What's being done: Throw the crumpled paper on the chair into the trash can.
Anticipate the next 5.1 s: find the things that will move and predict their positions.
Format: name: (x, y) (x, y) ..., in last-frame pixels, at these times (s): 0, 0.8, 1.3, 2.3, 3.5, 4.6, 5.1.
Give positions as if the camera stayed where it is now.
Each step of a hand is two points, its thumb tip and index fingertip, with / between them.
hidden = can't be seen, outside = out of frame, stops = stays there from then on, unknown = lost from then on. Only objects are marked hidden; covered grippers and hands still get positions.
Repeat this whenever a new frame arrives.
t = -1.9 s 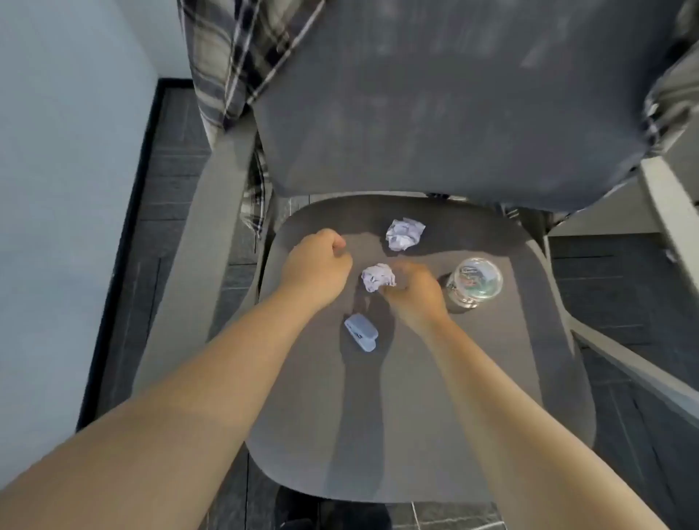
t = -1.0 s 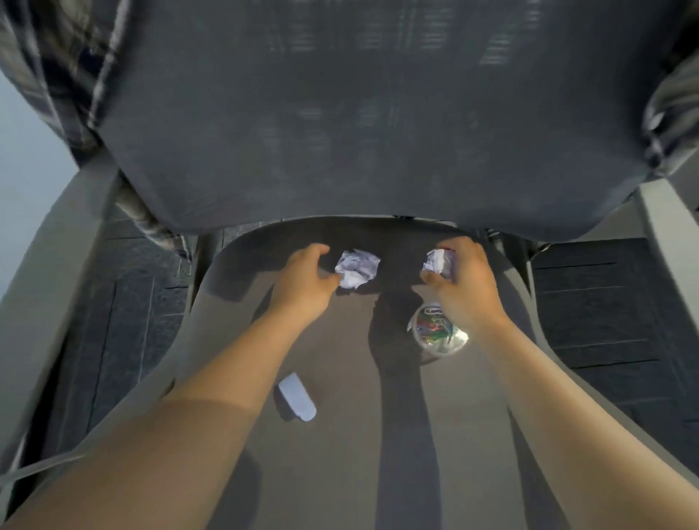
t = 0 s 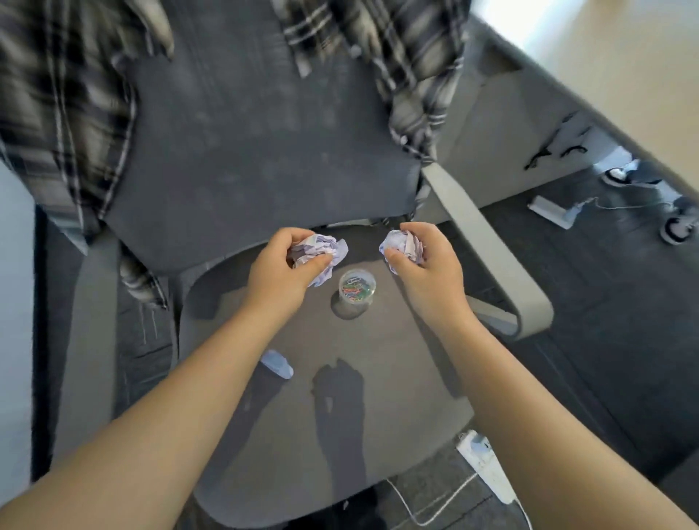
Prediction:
crumpled paper ball: (401, 247) hidden outside outside hidden hidden hidden
crumpled paper ball: (319, 255) outside outside hidden hidden hidden hidden
left hand: (329, 251)/(323, 239) outside outside outside unknown
right hand: (385, 245)/(391, 224) outside outside outside unknown

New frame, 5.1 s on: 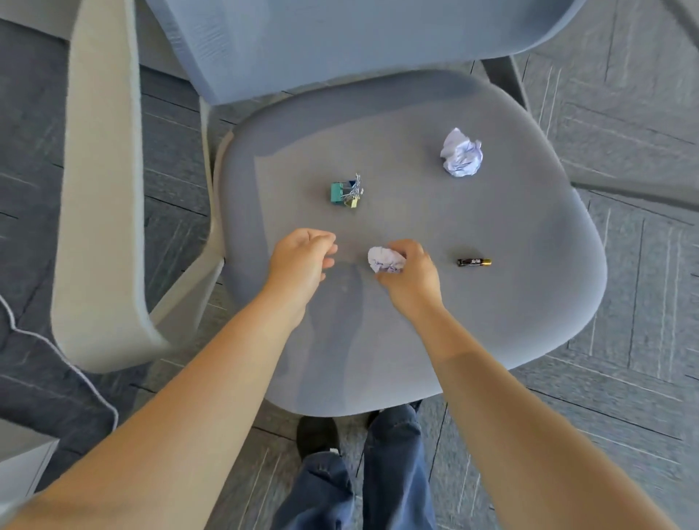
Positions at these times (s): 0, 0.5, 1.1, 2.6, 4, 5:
crumpled paper ball: (386, 260) (533, 161) (523, 151) hidden hidden hidden
crumpled paper ball: (461, 154) (461, 154) (460, 151) hidden outside hidden
left hand: (330, 233)/(337, 237) (427, 146)/(417, 141) (463, 149)/(459, 140) unknown
right hand: (383, 271)/(385, 249) (516, 165)/(543, 150) (510, 154)/(520, 144) unknown

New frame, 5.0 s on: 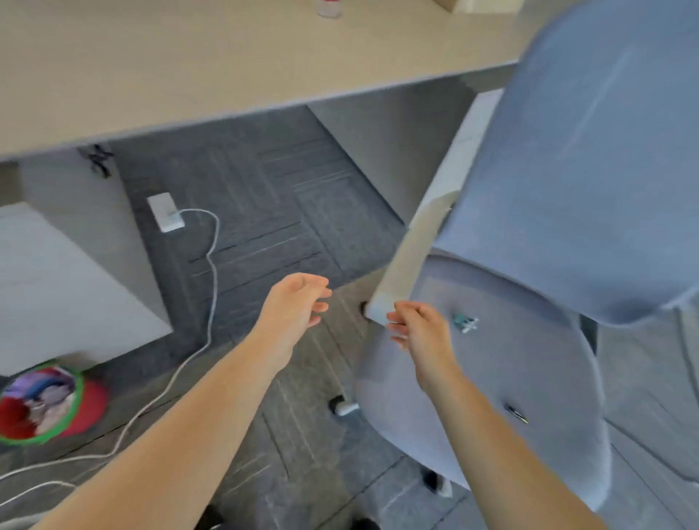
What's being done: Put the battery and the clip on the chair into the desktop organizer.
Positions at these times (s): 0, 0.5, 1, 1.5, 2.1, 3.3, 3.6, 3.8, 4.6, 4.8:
black and gold battery: (517, 414) (517, 414) (519, 417) (497, 350) (440, 311) (350, 239) outside outside hidden hidden
bunch of colored binder clips: (466, 322) (466, 322) (466, 322) (466, 322) (455, 329) (415, 195) (185, 166) outside outside outside
left hand: (323, 279)/(332, 282) (506, 350)/(509, 348) (519, 422)/(514, 407) (499, 349)/(495, 348) (437, 309)/(446, 309) (347, 236)/(361, 230) outside outside unknown
right hand: (396, 306)/(393, 309) (549, 399)/(548, 394) (567, 457)/(568, 452) (546, 396)/(549, 391) (448, 338)/(450, 310) (391, 206)/(402, 203) (150, 180)/(137, 184) outside outside outside

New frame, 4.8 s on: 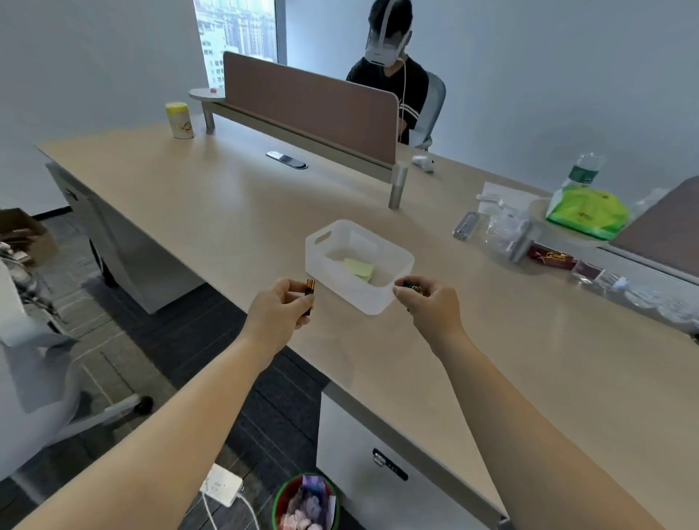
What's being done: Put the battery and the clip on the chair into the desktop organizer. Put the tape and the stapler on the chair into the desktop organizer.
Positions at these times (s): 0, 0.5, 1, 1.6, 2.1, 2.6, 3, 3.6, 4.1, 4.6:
black and gold battery: (309, 288) (301, 241) (304, 235) (340, 238) (335, 250) (335, 250) (335, 250) hidden hidden hidden
bunch of colored binder clips: (412, 286) (366, 242) (353, 247) (352, 252) (352, 252) (352, 252) (352, 252) hidden hidden hidden
left hand: (312, 290)/(317, 290) (303, 242)/(305, 239) (305, 238)/(307, 233) (337, 235)/(333, 236) (344, 215)/(348, 218) (232, 210)/(241, 212) (38, 283)/(51, 286) outside outside outside
right hand: (394, 288)/(393, 288) (350, 242)/(352, 240) (330, 250)/(348, 244) (378, 228)/(374, 229) (368, 225)/(364, 227) (287, 210)/(280, 213) (143, 263)/(132, 268) outside outside outside

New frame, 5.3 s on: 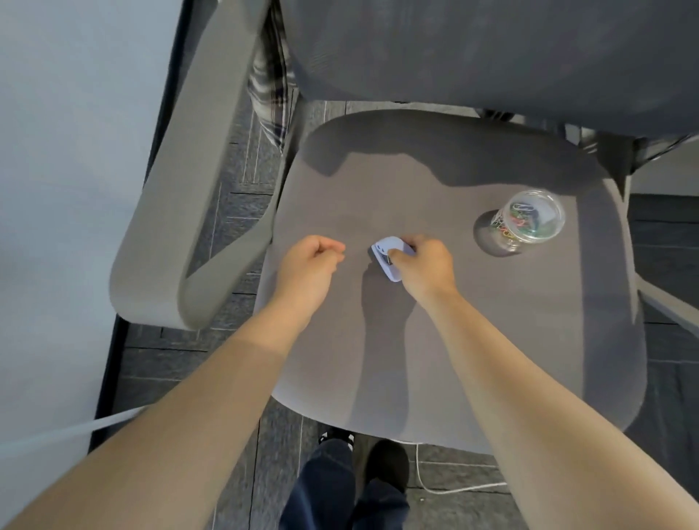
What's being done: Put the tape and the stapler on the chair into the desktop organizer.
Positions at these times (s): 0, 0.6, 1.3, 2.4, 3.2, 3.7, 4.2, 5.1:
small light blue stapler: (390, 257) (589, 279) (695, 266) hidden hidden hidden hidden hidden
clear round tub of paper clips: (528, 220) (528, 220) (575, 214) hidden hidden hidden hidden hidden
left hand: (333, 250)/(347, 248) (515, 231)/(487, 190) (641, 219)/(573, 174) unknown
right hand: (396, 249)/(393, 242) (603, 272)/(600, 263) (692, 259)/(689, 244) unknown

